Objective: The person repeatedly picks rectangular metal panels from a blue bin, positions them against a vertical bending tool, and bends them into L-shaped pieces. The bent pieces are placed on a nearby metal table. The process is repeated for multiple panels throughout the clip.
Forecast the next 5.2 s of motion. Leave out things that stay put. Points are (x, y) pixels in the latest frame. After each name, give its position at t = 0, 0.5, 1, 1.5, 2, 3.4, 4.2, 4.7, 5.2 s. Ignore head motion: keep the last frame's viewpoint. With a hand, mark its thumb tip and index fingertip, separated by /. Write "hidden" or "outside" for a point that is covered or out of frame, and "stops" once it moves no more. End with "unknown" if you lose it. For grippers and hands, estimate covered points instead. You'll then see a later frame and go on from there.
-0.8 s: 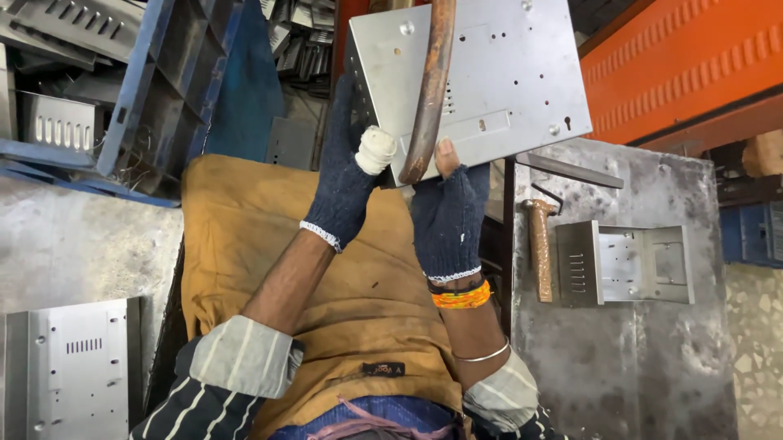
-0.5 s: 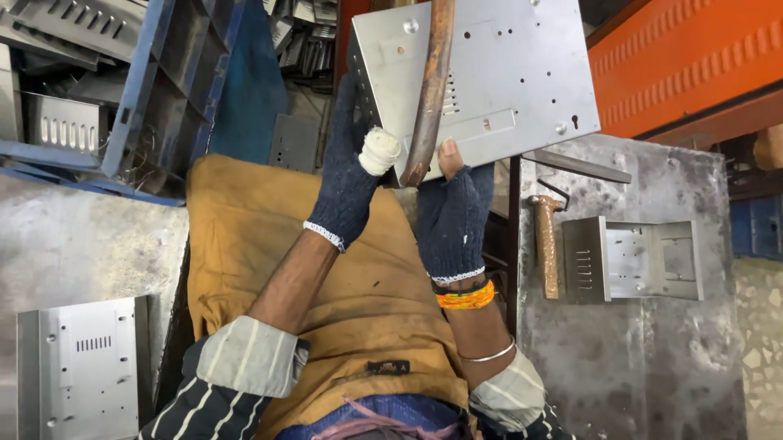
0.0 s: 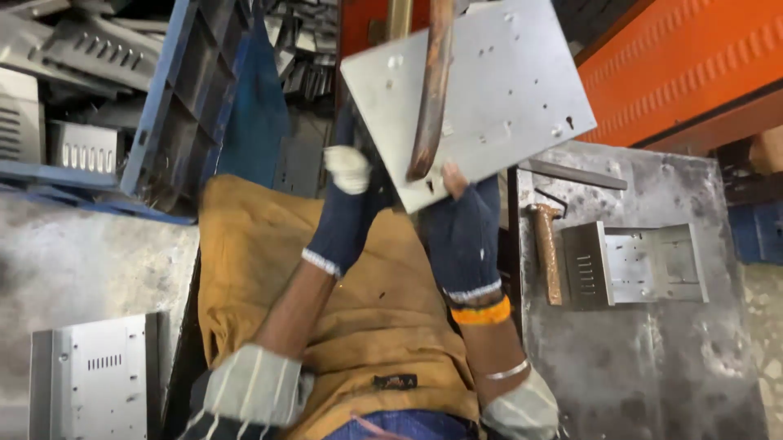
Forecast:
perforated gray metal panel: (467, 100) (463, 145) (476, 116) (478, 112) (471, 90) (384, 102) (484, 95) (417, 200) (477, 169)
left hand: (406, 163)/(359, 101) (367, 189)/(378, 151) (374, 172)/(390, 157) (380, 183)/(394, 164) (423, 204)/(407, 156) (320, 199)/(306, 166) (394, 208)/(389, 158) (376, 154)/(367, 119) (393, 210)/(370, 111)
right hand: (450, 169)/(456, 139) (502, 186)/(492, 158) (497, 159)/(499, 128) (498, 163)/(506, 125) (514, 123)/(503, 99) (433, 141)/(437, 106) (523, 153)/(512, 128) (429, 149)/(435, 151) (427, 151)/(444, 173)

